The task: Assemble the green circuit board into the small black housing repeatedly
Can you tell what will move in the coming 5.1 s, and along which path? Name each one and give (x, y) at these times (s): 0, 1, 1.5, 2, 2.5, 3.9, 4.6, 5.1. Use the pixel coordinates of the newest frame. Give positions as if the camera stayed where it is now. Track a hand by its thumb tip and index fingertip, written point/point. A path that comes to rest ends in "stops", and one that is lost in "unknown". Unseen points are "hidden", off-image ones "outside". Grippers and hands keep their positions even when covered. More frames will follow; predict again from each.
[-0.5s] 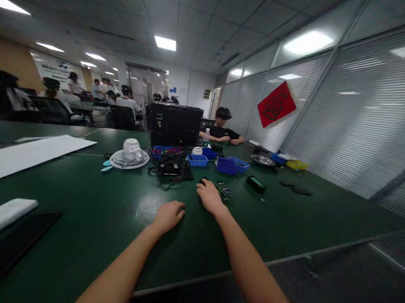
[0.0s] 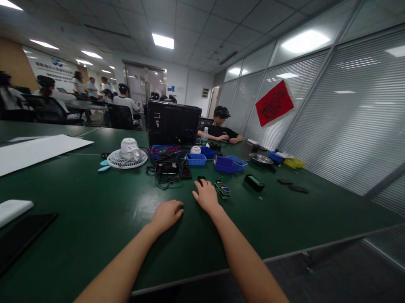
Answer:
small black housing: (202, 181) (204, 189) (204, 189) (204, 189) (204, 189) (193, 190) stops
green circuit board: (222, 189) (220, 186) (221, 186) (224, 189) (216, 184) (197, 183) (195, 185) (196, 188)
left hand: (182, 211)/(184, 207) (182, 211)/(184, 207) (182, 211)/(184, 207) (182, 211)/(184, 207) (182, 211)/(184, 207) (190, 201)/(188, 187) stops
right hand: (195, 191)/(196, 182) (222, 186)/(223, 190) (219, 190)/(223, 187) (225, 182)/(227, 189) (215, 188)/(219, 184) (198, 188)/(200, 180) (197, 190)/(199, 184) (196, 194)/(197, 185)

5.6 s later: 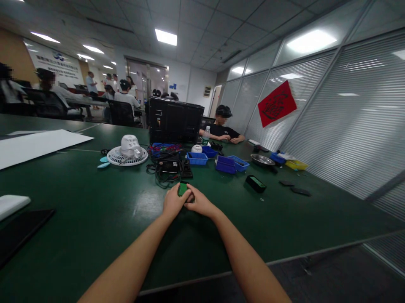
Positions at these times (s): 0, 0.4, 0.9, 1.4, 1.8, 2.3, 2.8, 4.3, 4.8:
small black housing: (183, 190) (184, 191) (175, 194) (130, 190) (107, 188) (105, 188) (112, 187) (185, 202) (193, 201)
green circuit board: (183, 189) (184, 192) (174, 196) (128, 192) (104, 189) (103, 189) (109, 188) hidden hidden
left hand: (187, 191)/(180, 184) (184, 200)/(182, 185) (174, 203)/(173, 189) (132, 196)/(119, 183) (114, 190)/(91, 182) (112, 192)/(94, 192) (116, 194)/(107, 187) (184, 218)/(182, 196) (187, 225)/(189, 200)
right hand: (185, 206)/(186, 185) (197, 197)/(192, 185) (200, 193)/(194, 190) (199, 193)/(193, 191) (199, 193)/(193, 191) (198, 193)/(193, 192) (198, 193)/(193, 191) (197, 194)/(191, 191) (197, 188)/(194, 191)

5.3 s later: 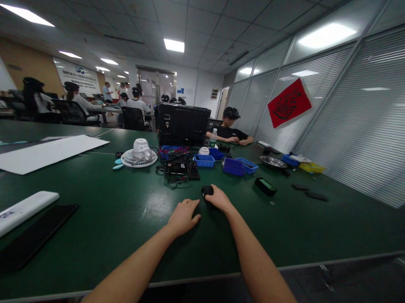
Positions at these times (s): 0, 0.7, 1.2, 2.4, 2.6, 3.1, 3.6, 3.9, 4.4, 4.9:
small black housing: (208, 192) (232, 192) (235, 184) (206, 190) (205, 190) (207, 194) stops
green circuit board: hidden hidden (233, 193) (233, 193) (233, 193) (232, 191) (224, 193) (223, 190) (227, 191) (226, 192)
left hand: (200, 216)/(201, 201) (193, 207)/(193, 193) (194, 207)/(194, 194) (194, 208)/(195, 196) (194, 207)/(195, 197) (193, 207)/(195, 197) stops
right hand: (206, 196)/(208, 186) (233, 186)/(233, 189) (235, 187)/(239, 187) (203, 197)/(207, 188) (204, 196)/(210, 186) (236, 184)/(240, 188) (228, 185)/(232, 190) (222, 194)/(227, 197) (225, 191)/(232, 188) (227, 194)/(232, 196)

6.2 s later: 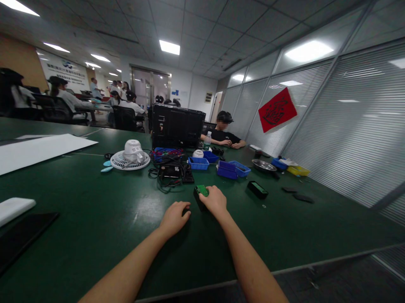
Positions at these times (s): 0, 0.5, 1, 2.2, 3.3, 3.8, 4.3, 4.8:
small black housing: (200, 198) (198, 199) (199, 196) (178, 199) (117, 190) (131, 192) (167, 197) (189, 202)
green circuit board: (202, 191) (201, 192) (200, 193) (177, 200) (115, 190) (130, 192) (167, 196) (190, 199)
left hand: (189, 212)/(191, 205) (202, 208)/(197, 196) (201, 208)/(198, 196) (177, 211)/(173, 196) (123, 192)/(97, 188) (135, 197)/(123, 189) (171, 204)/(161, 191) (192, 215)/(181, 192)
right hand: (201, 194)/(206, 190) (200, 195)/(204, 191) (200, 193)/(203, 192) (197, 198)/(195, 200) (196, 199)/(195, 199) (196, 200)/(194, 200) (196, 201)/(194, 200) (197, 194)/(196, 192)

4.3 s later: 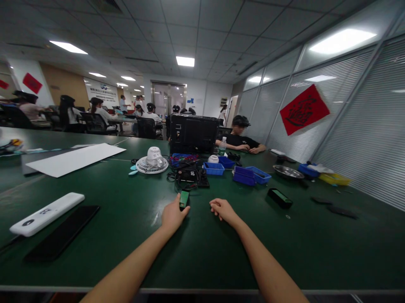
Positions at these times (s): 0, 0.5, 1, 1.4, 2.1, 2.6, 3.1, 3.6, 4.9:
small black housing: (184, 200) (205, 207) (216, 199) (229, 198) (230, 199) (236, 200) (240, 200) (238, 198) (219, 193)
green circuit board: (184, 199) (205, 203) (218, 198) hidden hidden hidden hidden hidden (242, 200)
left hand: (188, 207)/(179, 194) (208, 219)/(197, 196) (204, 218)/(202, 199) stops
right hand: (212, 205)/(210, 205) (212, 199)/(211, 196) (216, 204)/(221, 193) (231, 197)/(233, 200) (230, 199)/(235, 193) (238, 196)/(237, 197) (243, 196)/(242, 199) (240, 192)/(244, 196) (218, 205)/(216, 200)

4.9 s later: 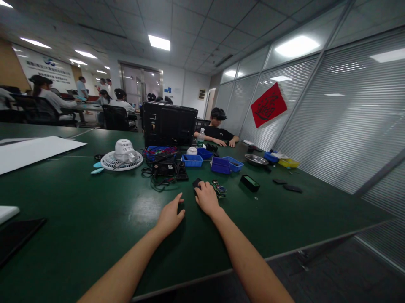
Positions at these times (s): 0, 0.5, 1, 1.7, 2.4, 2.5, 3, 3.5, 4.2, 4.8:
small black housing: (197, 184) (199, 191) (199, 190) (199, 194) (200, 194) (201, 194) (202, 193) (200, 193) stops
green circuit board: (219, 189) (216, 187) (216, 184) (208, 186) (212, 188) (212, 188) (214, 179) (203, 183) (203, 185) (202, 187)
left hand: (183, 211)/(181, 194) (184, 210)/(184, 195) (201, 203)/(202, 196) (196, 205)/(199, 203) (199, 206)/(202, 197) (200, 206)/(203, 198) (199, 205)/(198, 205) (195, 208)/(200, 204) stops
right hand: (196, 196)/(195, 191) (221, 181)/(223, 182) (217, 189)/(221, 186) (211, 187)/(215, 192) (210, 189)/(217, 189) (211, 190)/(217, 190) (212, 182)/(216, 181) (204, 186)/(206, 185) (203, 188)/(207, 189) (201, 189)/(207, 190)

